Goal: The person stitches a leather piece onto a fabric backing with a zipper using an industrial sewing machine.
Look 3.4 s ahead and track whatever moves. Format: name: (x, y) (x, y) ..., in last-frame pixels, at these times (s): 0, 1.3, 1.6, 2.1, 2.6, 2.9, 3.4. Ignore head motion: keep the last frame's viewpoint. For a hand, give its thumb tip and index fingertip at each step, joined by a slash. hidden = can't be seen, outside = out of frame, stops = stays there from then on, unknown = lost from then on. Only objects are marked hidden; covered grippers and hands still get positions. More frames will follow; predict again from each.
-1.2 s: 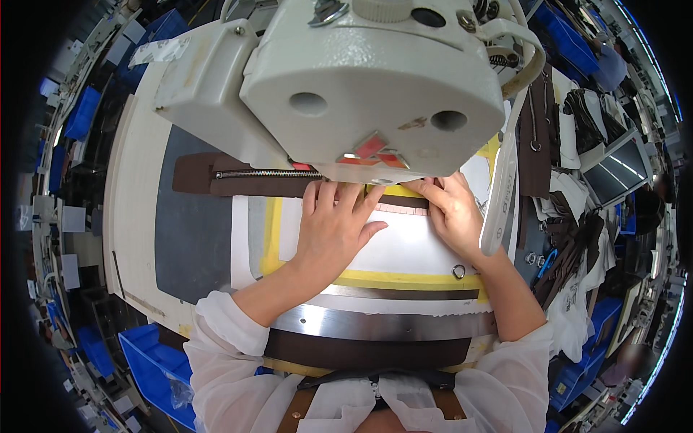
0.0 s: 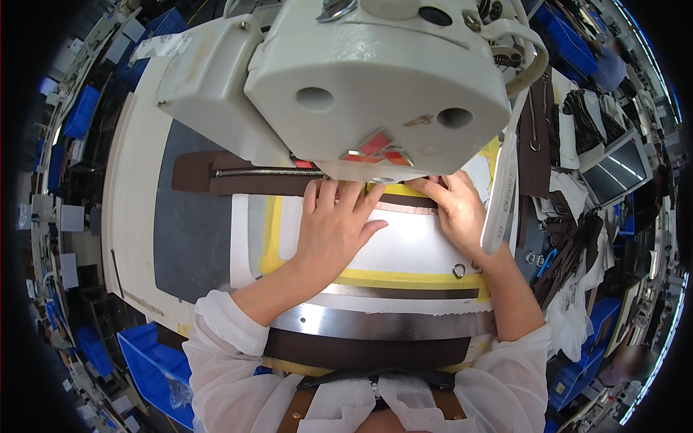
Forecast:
right hand: (437, 198)/(413, 182) (452, 189)/(443, 183) (448, 193)/(448, 188) (443, 200)/(449, 195) (437, 200)/(446, 188) (443, 208)/(417, 200) (455, 213)/(442, 206)

